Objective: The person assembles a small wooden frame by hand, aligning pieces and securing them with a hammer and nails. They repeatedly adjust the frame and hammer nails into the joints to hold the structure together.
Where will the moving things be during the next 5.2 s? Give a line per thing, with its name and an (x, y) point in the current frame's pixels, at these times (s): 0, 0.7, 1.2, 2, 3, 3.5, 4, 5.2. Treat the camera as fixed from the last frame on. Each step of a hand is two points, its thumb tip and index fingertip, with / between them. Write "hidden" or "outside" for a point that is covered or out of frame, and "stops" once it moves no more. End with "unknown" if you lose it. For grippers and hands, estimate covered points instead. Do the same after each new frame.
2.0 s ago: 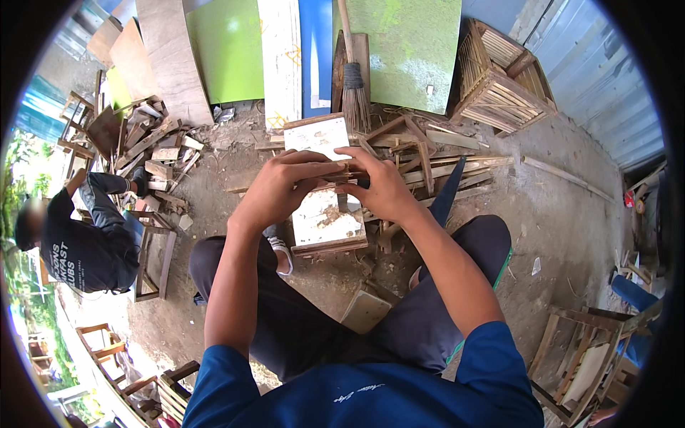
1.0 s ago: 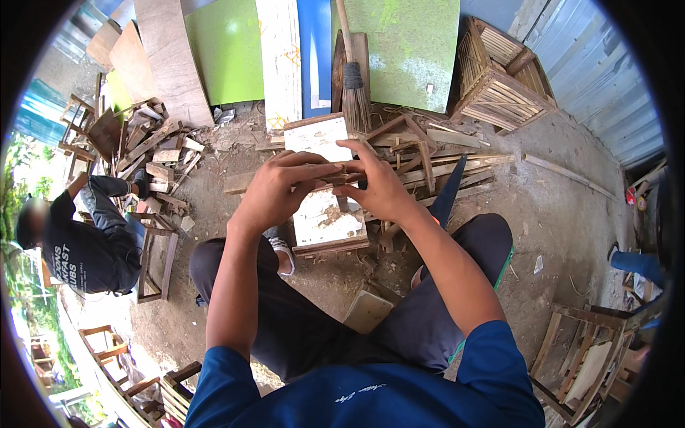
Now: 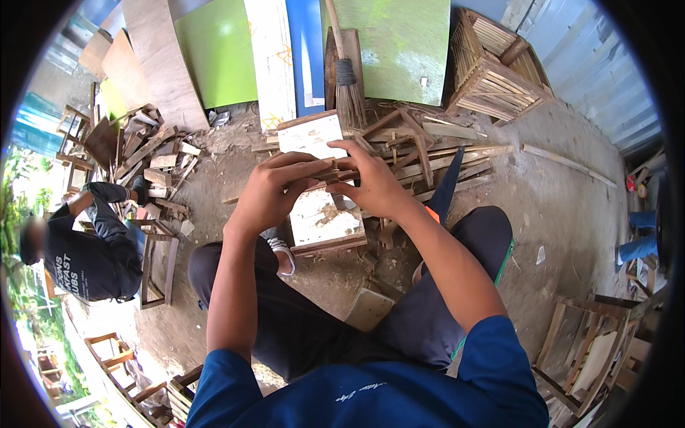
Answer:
small wooden frame piece: (332, 174) (332, 172) (332, 172) (331, 172) (320, 178) (316, 185) (318, 187) (325, 181)
left hand: (310, 182)/(328, 162) (308, 182)/(329, 163) (306, 181)/(329, 163) (307, 183)/(329, 162) (295, 185)/(315, 169) (296, 205)/(321, 181) (300, 208)/(317, 186) (309, 203)/(328, 174)
right hand: (330, 189)/(331, 144) (331, 186)/(331, 145) (329, 188)/(329, 145) (330, 187)/(330, 145) (421, 168)/(423, 156) (362, 172)/(360, 167) (346, 193)/(346, 189) (341, 207)/(340, 202)

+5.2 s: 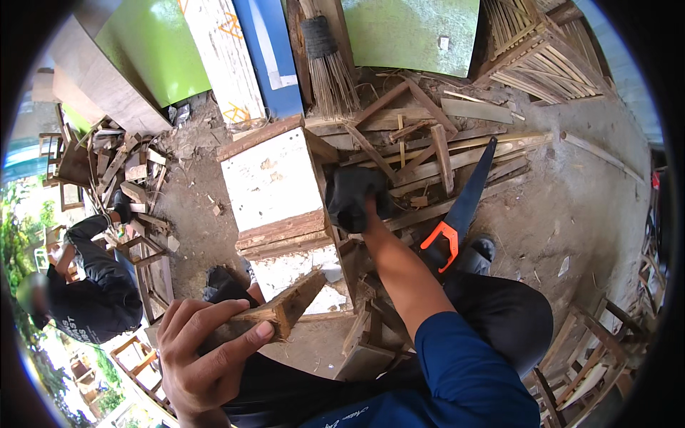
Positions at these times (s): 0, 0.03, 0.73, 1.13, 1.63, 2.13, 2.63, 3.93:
small wooden frame piece: (274, 315) (274, 315) (276, 300) (280, 307) (276, 319) (276, 313) (256, 293) (241, 282)
small nail: hidden hidden hidden hidden (400, 178) (328, 320) (593, 399) hidden
left hand: (257, 346)/(271, 326) (258, 346)/(272, 325) (246, 326)/(267, 305) (255, 320)/(277, 306) (252, 324)/(271, 310) (255, 317)/(267, 299) (232, 304)/(237, 279) (222, 310)/(222, 288)
right hand: (338, 195)/(338, 187) (339, 196)/(339, 188) (359, 190)/(361, 186) (384, 186)/(378, 188) (401, 175)/(398, 173) (335, 346)/(325, 309) outside/(548, 380) (271, 290)/(274, 262)

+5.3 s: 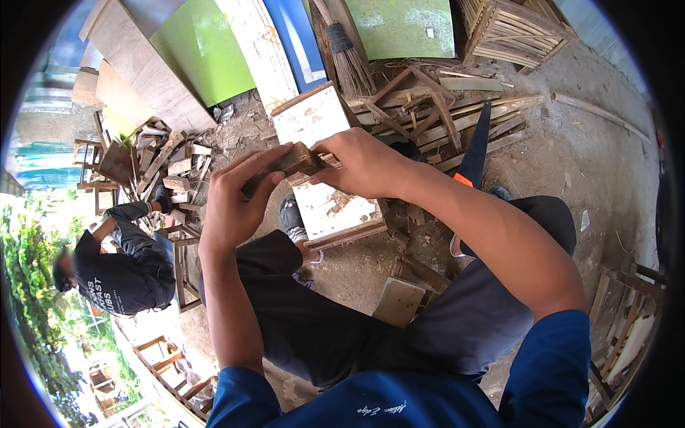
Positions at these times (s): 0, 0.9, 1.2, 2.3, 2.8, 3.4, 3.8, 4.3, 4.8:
small wooden frame piece: (295, 160) (313, 159) (316, 159) (315, 165) (314, 165) (311, 167) (317, 166) stops
small nail: hidden (314, 127) (319, 140) (315, 149) (310, 150) (307, 152) (316, 145) (321, 144) (315, 148)
left hand: (280, 175)/(287, 146) (300, 173)/(303, 143) (303, 175)/(301, 148) (308, 177)/(309, 152) (306, 176)/(308, 152) (312, 174)/(312, 146) (325, 159)/(320, 137) (326, 157)/(320, 144) (320, 161)/(316, 147)
right hand: (316, 179)/(315, 159) (327, 107)/(324, 113) (322, 135)/(315, 125) (324, 148)/(318, 144) (324, 150)/(318, 147) (323, 155)/(318, 154) (331, 152)/(318, 146) (332, 151)/(320, 147) (324, 154)/(316, 152)

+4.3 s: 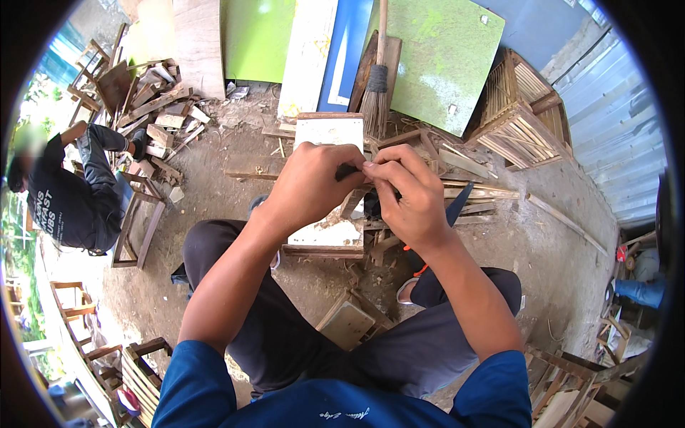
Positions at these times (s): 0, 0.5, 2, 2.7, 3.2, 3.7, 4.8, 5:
claw hammer with wooden handle: hidden hidden (381, 253) (394, 259) (395, 277) (389, 273) (464, 243) (483, 223)
small nail: (364, 166) (358, 167) (357, 179) (365, 174) (366, 176) (371, 178) stops
long wooden slat: hidden hidden (424, 203) (434, 224) (445, 242) (437, 243) (405, 236) (405, 236)
left hand: (359, 177)/(358, 165) (353, 178)/(355, 166) (347, 181)/(347, 176) (354, 177)/(352, 170) (356, 177)/(354, 171) (361, 175)/(358, 170) (361, 184)/(358, 176) (361, 183)/(359, 176)
right hand: (372, 175)/(370, 169) (366, 175)/(365, 170) (370, 257)/(375, 258) (390, 258)/(395, 265) (391, 282)/(386, 287) (395, 275)/(385, 273) (483, 254)/(484, 245) (491, 248)/(488, 251)

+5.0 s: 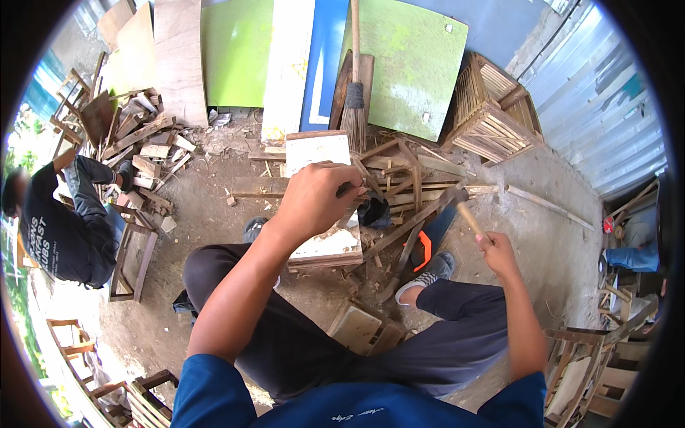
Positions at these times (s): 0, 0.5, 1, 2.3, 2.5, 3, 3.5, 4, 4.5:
small wooden frame piece: (351, 197) (355, 192) (357, 191) (354, 195) (352, 197) (348, 190) (322, 185) (327, 184) (329, 186)
claw hammer with wooden handle: (468, 216) (485, 179) (436, 182) (430, 191) (412, 195) (381, 181) (342, 185) (347, 186) (349, 189)
left hand: (357, 190)/(355, 185) (362, 190)/(359, 183) (364, 192)/(356, 188) (362, 193)/(356, 188) (353, 196)/(354, 189) (334, 198)/(346, 182) (307, 193)/(320, 166) (316, 194)/(334, 163) (315, 196)/(333, 166)
right hand: (479, 237)/(476, 240) (478, 184)/(465, 176) (433, 196)/(426, 171) (416, 200)/(417, 183) (395, 208)/(401, 190) (362, 197)/(371, 168) (324, 202)/(337, 181) (328, 202)/(341, 183) (329, 203)/(342, 185)

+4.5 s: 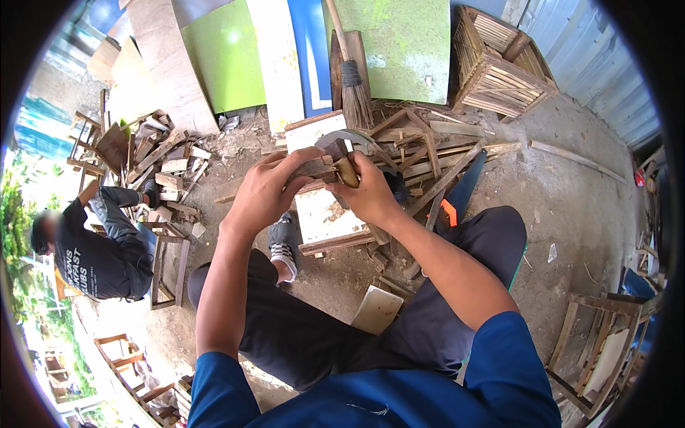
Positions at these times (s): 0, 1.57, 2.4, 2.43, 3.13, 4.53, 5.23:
left hand: (306, 181)/(316, 150) (315, 186)/(318, 163) (324, 188)/(325, 163) (324, 188)/(325, 163) (333, 181)/(328, 159) (327, 186)/(321, 163) (314, 186)/(310, 159)
right hand: (327, 186)/(339, 165) (337, 190)/(345, 171) (339, 192)/(347, 174) (339, 193)/(347, 174) (338, 189)/(346, 170) (334, 192)/(347, 156) (323, 192)/(338, 166)

